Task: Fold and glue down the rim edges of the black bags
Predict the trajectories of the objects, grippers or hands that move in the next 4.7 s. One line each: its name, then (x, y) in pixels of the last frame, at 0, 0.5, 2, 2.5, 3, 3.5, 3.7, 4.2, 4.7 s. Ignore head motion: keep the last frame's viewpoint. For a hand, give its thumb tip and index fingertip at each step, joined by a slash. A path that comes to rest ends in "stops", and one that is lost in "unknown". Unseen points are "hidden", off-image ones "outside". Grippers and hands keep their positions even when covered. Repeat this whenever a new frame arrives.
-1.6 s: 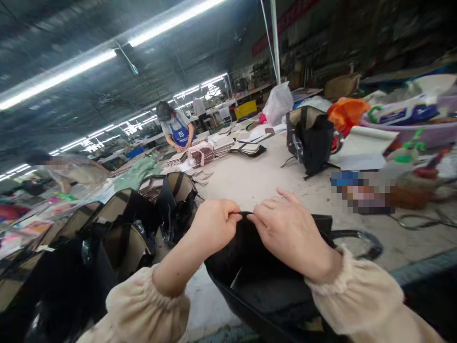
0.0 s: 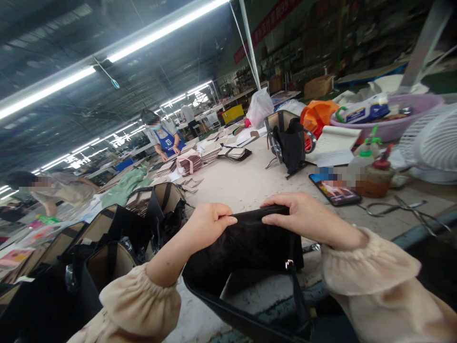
black bag with handles: (246, 267) (246, 266) (250, 270) (254, 270) (252, 270) (248, 278) (249, 278) (249, 278) (243, 292)
left hand: (235, 219)/(232, 229) (242, 219)/(243, 225) (204, 198)/(227, 218) (214, 248)/(201, 261) (204, 241)/(188, 258) (204, 237)/(195, 255) (223, 234)/(223, 221) (235, 227)/(239, 234) (221, 232)/(220, 240)
right hand: (266, 217)/(261, 211) (276, 212)/(272, 215) (271, 214)/(274, 216) (272, 215)/(273, 216) (273, 219)/(276, 222) (272, 230)/(279, 232) (272, 229)/(282, 232) (273, 229)/(285, 236) (260, 230)/(266, 235)

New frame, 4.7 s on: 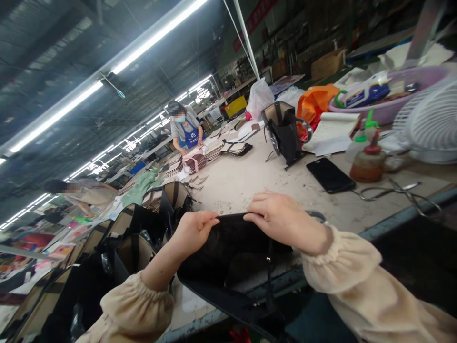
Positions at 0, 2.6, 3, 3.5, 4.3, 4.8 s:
black bag with handles: (234, 265) (228, 253) (228, 241) (258, 243) (248, 270) (248, 269)
right hand: (246, 216)/(254, 220) (246, 222)/(256, 231) (265, 236)/(257, 222) (280, 209)/(284, 212) (251, 224)/(236, 212) (247, 226)/(235, 218)

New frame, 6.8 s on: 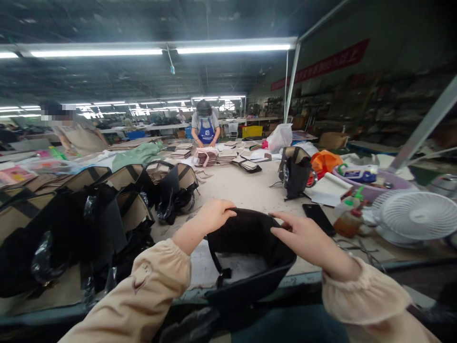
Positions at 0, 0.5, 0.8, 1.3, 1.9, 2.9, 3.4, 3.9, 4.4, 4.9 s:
black bag with handles: (250, 255) (252, 257) (252, 260) (253, 265) (257, 258) (261, 249) (267, 251) (265, 253) (267, 256) (271, 259)
left hand: (235, 214)/(235, 212) (234, 215)/(235, 208) (224, 225)/(216, 196) unknown
right hand: (275, 228)/(267, 215) (275, 224)/(268, 214) (274, 221)/(268, 219) (273, 220)/(270, 218) (299, 231)/(313, 245) (267, 212)/(262, 209) (266, 211)/(270, 214) (268, 213)/(270, 218) (269, 216)/(271, 220) (272, 219)/(272, 223)

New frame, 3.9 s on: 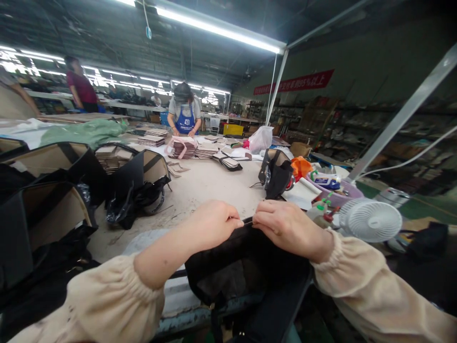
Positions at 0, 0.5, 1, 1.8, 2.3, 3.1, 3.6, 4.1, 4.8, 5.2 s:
black bag with handles: (253, 276) (256, 280) (261, 284) (253, 290) (262, 298) (261, 294) (264, 300) (271, 289) stops
left hand: (239, 221)/(238, 229) (249, 223)/(247, 229) (251, 224)/(246, 229) (245, 228)/(246, 236) (251, 227)/(247, 233) (241, 238)/(238, 248) (240, 240)/(242, 251) (237, 235)/(248, 237) (243, 239)/(239, 247) (241, 234)/(236, 245)
right hand: (258, 222)/(259, 229) (260, 226)/(261, 231) (264, 231)/(262, 235) (257, 233)/(255, 238) (265, 238)/(262, 245) (258, 242)/(258, 243) (265, 253)/(261, 267) (272, 247)/(264, 233) (273, 236)/(267, 237) (265, 233)/(266, 234)

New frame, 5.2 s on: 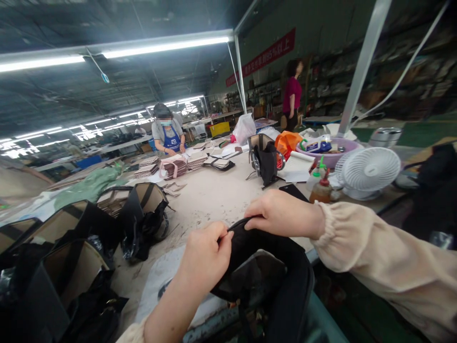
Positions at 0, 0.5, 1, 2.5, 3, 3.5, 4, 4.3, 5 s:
black bag with handles: (264, 272) (259, 261) (258, 260) (241, 262) (238, 258) (237, 276) (232, 295) stops
amber glue bottle with red nozzle: (321, 193) (321, 193) (321, 193) (321, 193) (320, 192) (264, 189) (217, 238) (208, 241) (213, 240)
left hand: (227, 234)/(225, 245) (220, 239)/(216, 243) (217, 230)/(215, 238) (195, 253)/(202, 253) (195, 251)/(199, 247) (194, 246)/(195, 246) (192, 249)/(191, 251) (191, 249)/(189, 252) (192, 247)/(191, 245)
right hand: (247, 225)/(252, 225) (252, 214)/(258, 216) (252, 214)/(259, 216) (308, 190)/(328, 183) (306, 196)/(331, 183) (276, 197)/(269, 170) (247, 230)/(216, 241) (231, 240)/(207, 248) (234, 237)/(211, 248)

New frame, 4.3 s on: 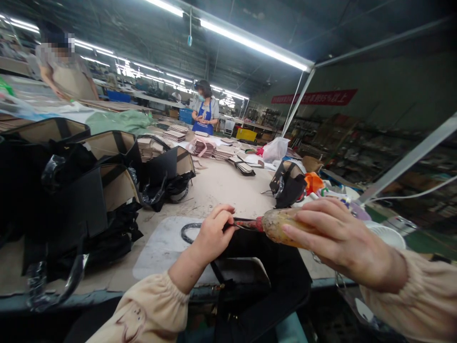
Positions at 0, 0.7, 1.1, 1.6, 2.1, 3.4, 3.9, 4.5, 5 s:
amber glue bottle with red nozzle: (289, 228) (289, 228) (298, 230) (317, 235) (332, 237) (287, 228) (288, 231) (288, 233) (291, 234)
right hand: (303, 236)/(283, 231) (301, 235)/(283, 233) (314, 238)/(293, 235) (329, 247)/(308, 240) (349, 252)/(322, 240) (290, 235)/(278, 235) (294, 241)/(280, 237) (296, 243)/(282, 239) (299, 245)/(286, 240)

